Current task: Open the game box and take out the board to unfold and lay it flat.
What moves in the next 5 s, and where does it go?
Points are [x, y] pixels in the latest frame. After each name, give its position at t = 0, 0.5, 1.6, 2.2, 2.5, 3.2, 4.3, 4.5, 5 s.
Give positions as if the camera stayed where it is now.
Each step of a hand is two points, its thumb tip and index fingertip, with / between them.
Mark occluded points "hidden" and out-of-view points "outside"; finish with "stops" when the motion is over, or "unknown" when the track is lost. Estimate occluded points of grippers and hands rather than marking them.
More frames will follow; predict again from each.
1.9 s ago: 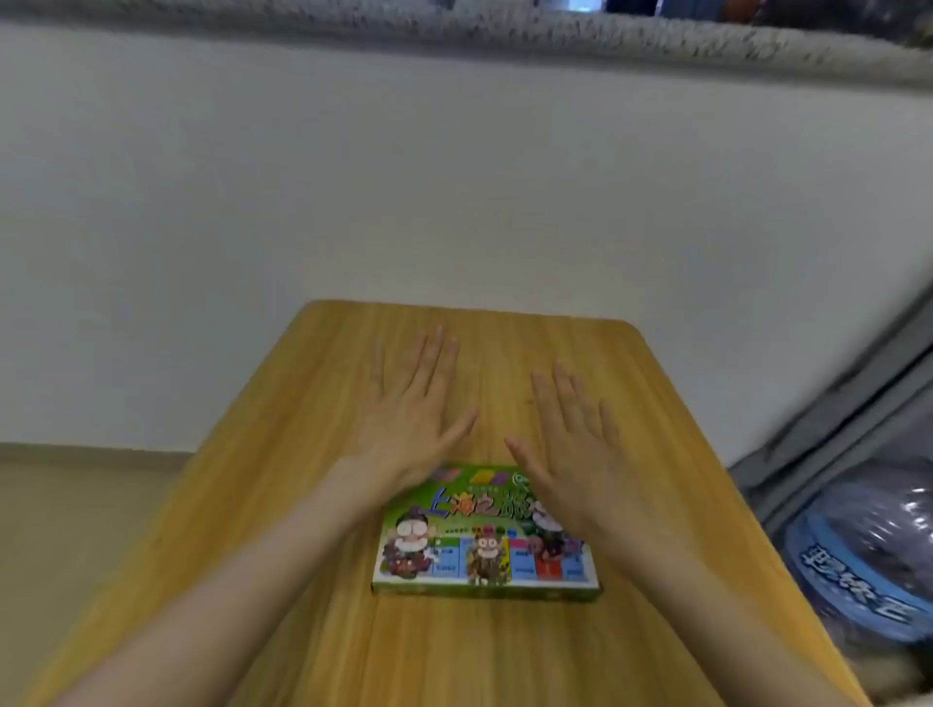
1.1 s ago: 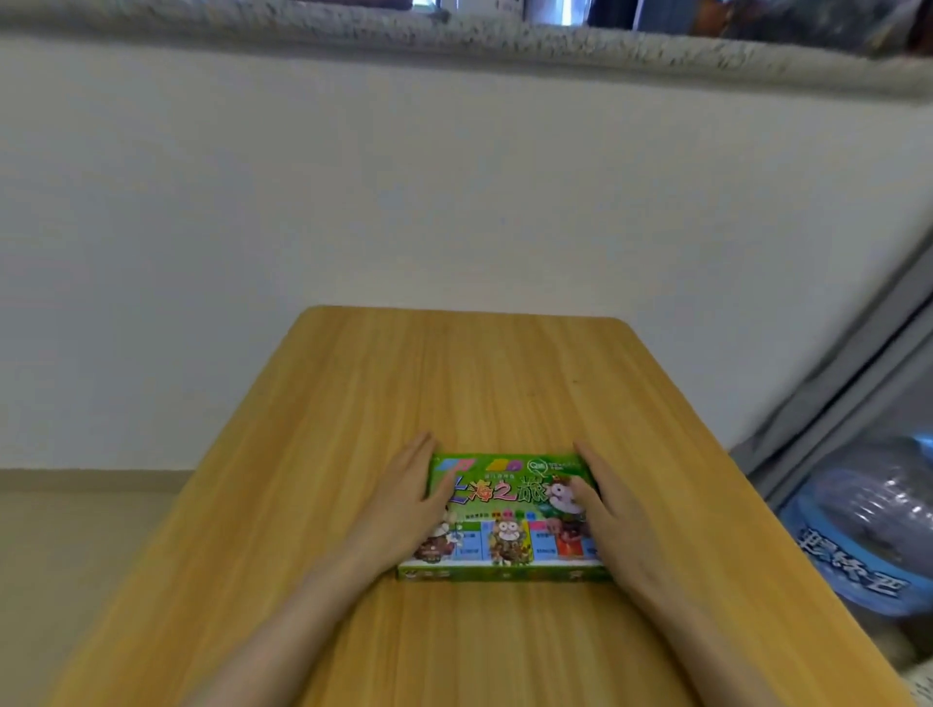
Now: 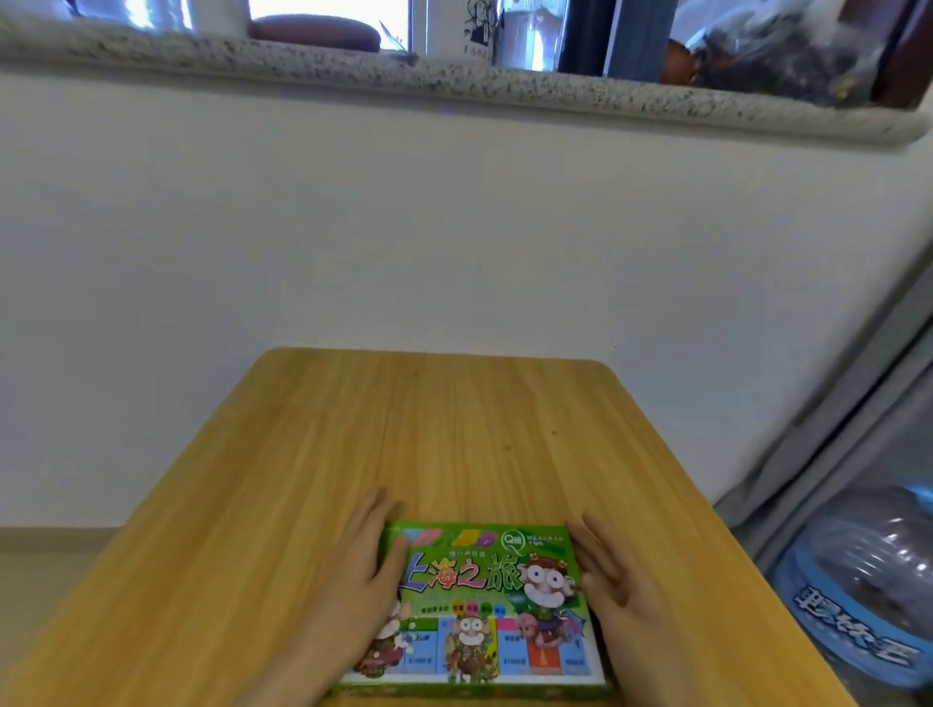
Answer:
green game box: [472, 605] [459, 601] [452, 497] [450, 502] [423, 488] [381, 479] [447, 462] [445, 455] [437, 431]
white plastic tray: hidden hidden hidden hidden [581, 535] [555, 551] [455, 613] [451, 591] [442, 509]
colorful paper game board: hidden hidden hidden hidden [555, 497] [547, 497] [455, 554] [450, 537] [442, 472]
left hand: [408, 527]/[405, 482] [368, 520]/[370, 480] [398, 491]/[397, 462] [393, 497]/[386, 459] [350, 471]/[352, 459] [298, 451]/[287, 432] [441, 658]/[469, 540] [436, 618]/[448, 513] [390, 506]/[406, 463]
right hand: [582, 578]/[575, 521] [547, 576]/[559, 529] [550, 495]/[532, 497] [529, 502]/[519, 514] [552, 480]/[540, 486] [573, 492]/[576, 481] [486, 544]/[515, 482] [490, 606]/[490, 502] [528, 505]/[505, 477]

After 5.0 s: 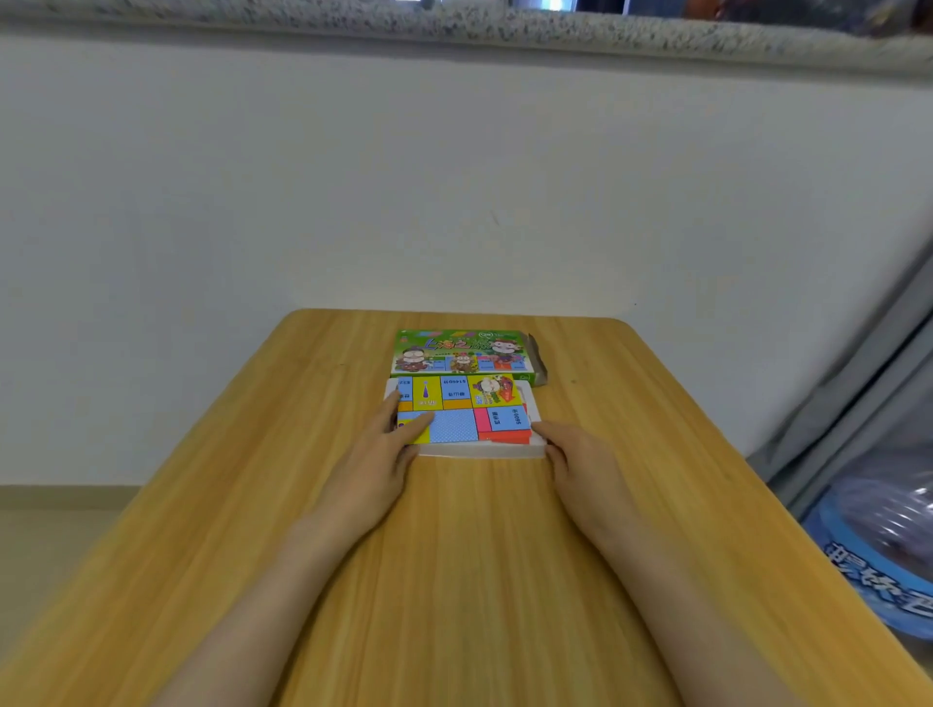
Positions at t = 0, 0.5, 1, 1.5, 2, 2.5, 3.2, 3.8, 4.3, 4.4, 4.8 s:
white plastic tray: [465, 426] [456, 418] [456, 418] [456, 418] [456, 418] [456, 418] [447, 395] stops
colorful paper game board: [464, 410] [466, 375] [484, 480] [458, 569] [468, 570] [467, 569] [473, 527] [474, 523] [449, 548] stops
red question mark card: hidden [509, 424] [509, 424] [510, 432] [509, 408] [509, 403] [507, 385] stops
left hand: [414, 441]/[429, 402] [414, 417]/[400, 367] [430, 547]/[467, 510] [450, 570]/[488, 500] [442, 571]/[484, 496] [445, 578]/[487, 489] [458, 539]/[465, 452] [458, 535]/[458, 458] [516, 445]/[491, 415] [508, 438]/[493, 413] [488, 440]/[504, 437]
right hand: [548, 440]/[524, 415] [555, 422]/[534, 389] [530, 449]/[539, 457] [512, 505]/[510, 482] [524, 418]/[509, 403] [502, 424]/[504, 390] [509, 446]/[520, 397] [541, 446]/[545, 424] [512, 451]/[484, 414] [485, 467]/[463, 424] [479, 482]/[494, 415]

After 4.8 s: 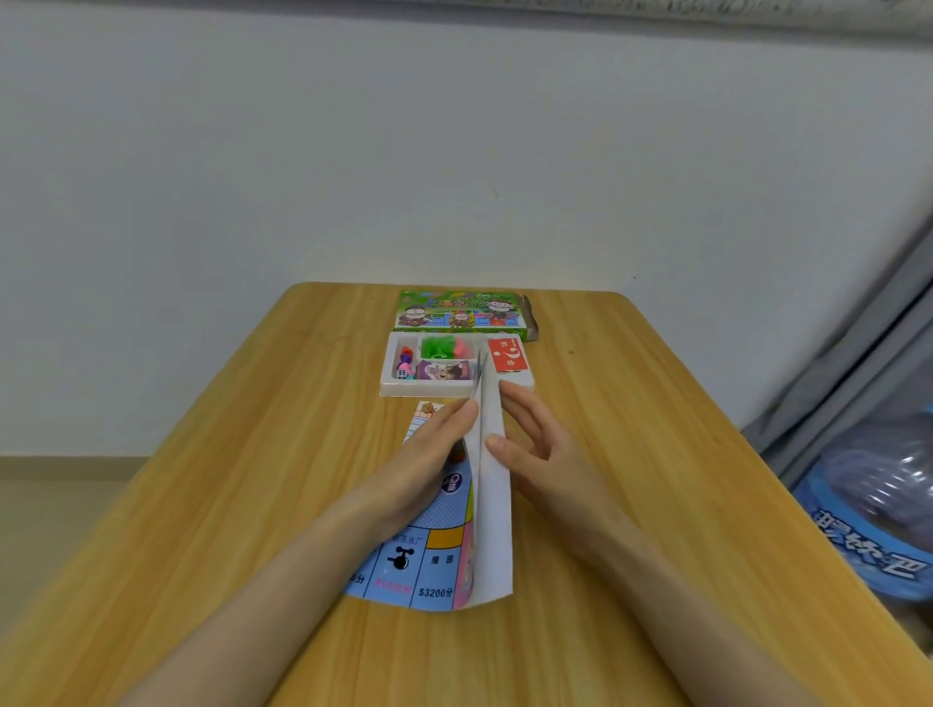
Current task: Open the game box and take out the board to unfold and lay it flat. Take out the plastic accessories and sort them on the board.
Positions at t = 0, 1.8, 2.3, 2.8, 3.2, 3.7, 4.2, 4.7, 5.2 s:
colorful paper game board: [449, 507] [625, 392] [486, 497] [461, 499] [457, 530] [457, 497] [459, 503] stops
small clear plastic bag: [445, 347] [445, 347] [445, 347] [445, 347] [445, 347] [445, 347] [445, 347] [445, 347] [410, 323]
green and pink plastic pieces: [442, 347] [442, 347] [442, 347] [442, 347] [442, 347] [442, 347] [442, 347] [442, 347] [406, 323]
left hand: [485, 403]/[501, 402] [340, 380]/[346, 348] [316, 344]/[339, 328] [428, 508]/[425, 426] [435, 448]/[423, 393] [433, 422]/[412, 376] [431, 417]/[405, 362] [430, 403]/[408, 355] [430, 402]/[408, 354]
right hand: [477, 441]/[492, 379] [815, 251]/[788, 265] [394, 571]/[388, 595] [462, 455]/[490, 397] [483, 468]/[493, 412] [479, 434]/[488, 387] [481, 432]/[492, 384] [486, 398]/[505, 367] [452, 341]/[453, 362]

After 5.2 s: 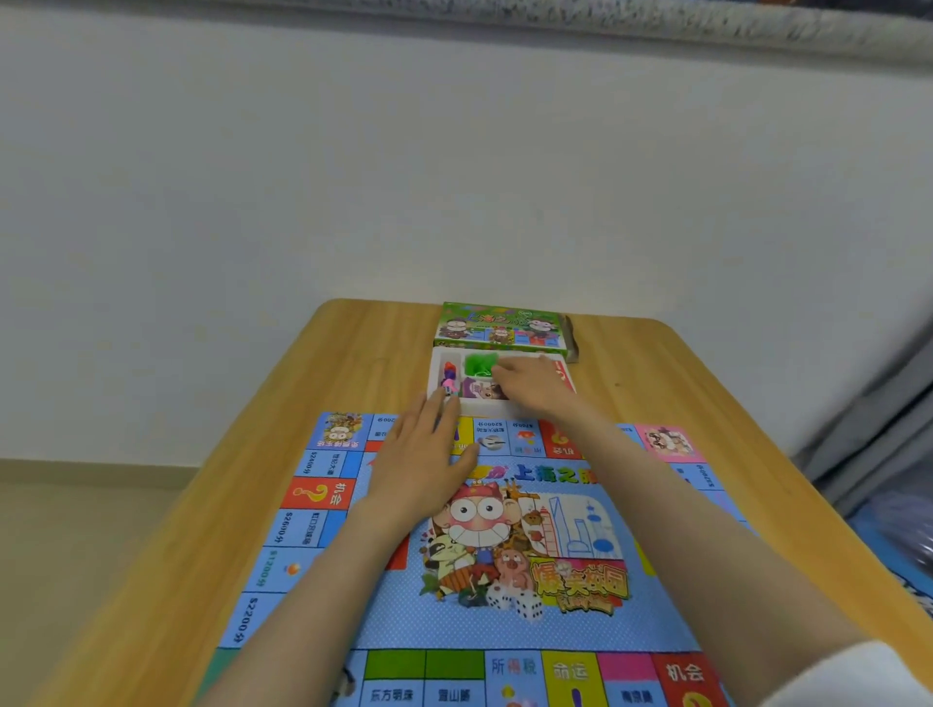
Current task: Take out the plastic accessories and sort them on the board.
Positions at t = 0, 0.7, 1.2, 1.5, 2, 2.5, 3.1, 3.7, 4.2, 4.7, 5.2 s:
small clear plastic bag: [485, 364] [484, 363] [485, 362] [482, 362] [484, 351] [520, 394] [532, 459] [538, 454] [532, 475] stops
green and pink plastic pieces: [481, 364] [479, 363] [481, 362] [480, 362] [478, 354] [514, 394] [525, 461] [527, 456] [524, 472] [521, 488] [518, 471]
left hand: [477, 436]/[453, 382] [476, 435]/[452, 381] [476, 436]/[456, 383] [477, 435]/[457, 382] [477, 437]/[455, 383] [483, 449]/[459, 385] [533, 476]/[527, 410] [548, 462]/[529, 419] [526, 448]/[535, 429] [512, 447]/[512, 438] [502, 437]/[502, 438]
right hand: [497, 369]/[496, 391] [479, 373]/[488, 385] [475, 374]/[492, 370] [474, 367]/[489, 384] [489, 345]/[489, 344] [536, 411]/[541, 397] [536, 440]/[528, 435] [531, 437]/[540, 423] [528, 433]/[535, 430] [520, 441]/[536, 434] [519, 450]/[533, 435]

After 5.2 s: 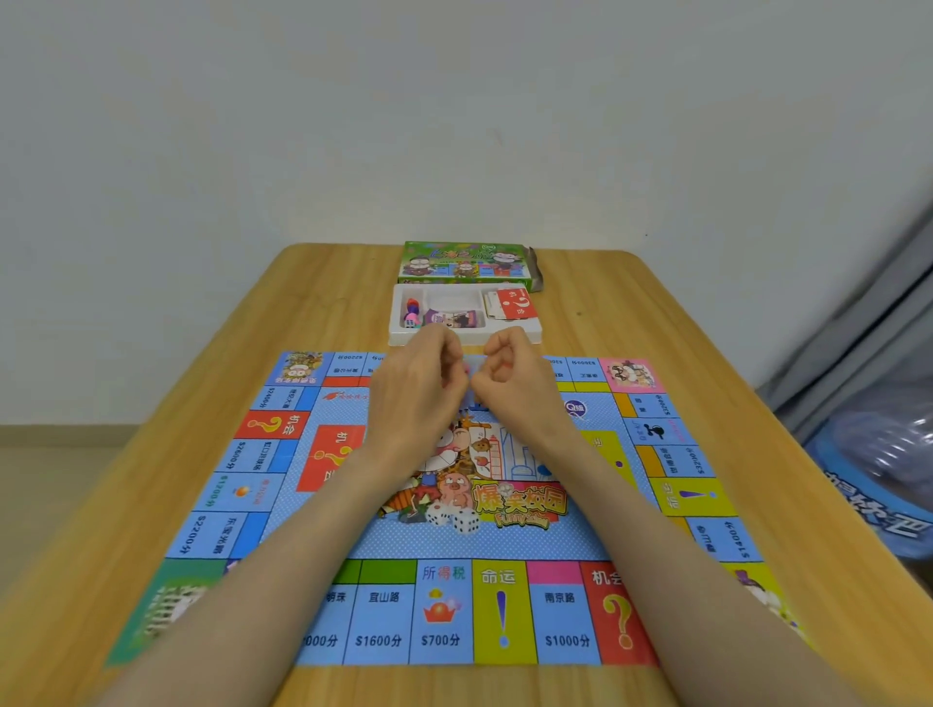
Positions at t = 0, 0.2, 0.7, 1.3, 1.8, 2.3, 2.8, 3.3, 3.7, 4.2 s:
small clear plastic bag: [469, 391] [476, 372] [466, 365] [462, 353] [465, 362] [456, 356] [450, 349] [452, 348] [467, 340] [482, 331]
green and pink plastic pieces: [457, 385] [456, 378] [453, 362] [449, 348] [460, 362] [455, 359] [451, 354] [456, 355] [474, 355] [489, 358]
left hand: [453, 360]/[450, 360] [462, 353]/[454, 357] [479, 382]/[460, 324] [462, 363]/[450, 313] [469, 372]/[452, 339] [460, 364]/[456, 334] [452, 347]/[445, 319] [454, 339]/[458, 334] [455, 320]/[469, 337] [478, 287]/[474, 312]
right hand: [471, 373]/[483, 357] [469, 360]/[473, 351] [491, 363]/[467, 356] [487, 360]/[462, 358] [484, 361]/[458, 360] [477, 366]/[456, 359] [488, 353]/[460, 360] [487, 354]/[461, 356] [490, 358]/[458, 357] [495, 349]/[465, 345]

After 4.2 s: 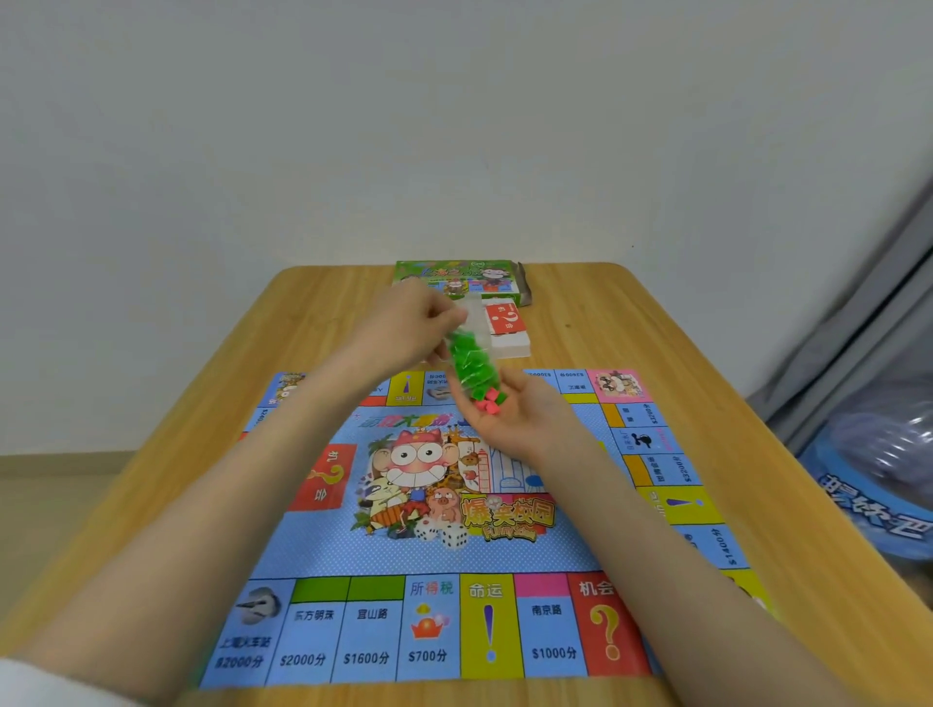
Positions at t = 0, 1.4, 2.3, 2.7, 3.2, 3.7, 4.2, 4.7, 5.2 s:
small clear plastic bag: [468, 347] [481, 330] [486, 324] [500, 318] [497, 329] [492, 331] [492, 330] [338, 318] [351, 316]
green and pink plastic pieces: [475, 373] [486, 384] [489, 387] [492, 387] [492, 386] [491, 388] [491, 388] [489, 389] [498, 386]
left hand: [462, 305]/[459, 329] [497, 326]/[491, 342] [508, 329]/[495, 331] [498, 327]/[500, 331] [484, 329]/[485, 345] [472, 334]/[485, 330] [491, 345]/[479, 333] [335, 336]/[328, 328] [410, 341]/[412, 342]
right hand: [482, 364]/[452, 362] [484, 360]/[457, 353] [486, 364]/[464, 355] [483, 360]/[464, 352] [486, 360]/[466, 352] [482, 357]/[466, 351] [480, 360]/[464, 351] [491, 362]/[462, 359] [498, 360]/[471, 359]

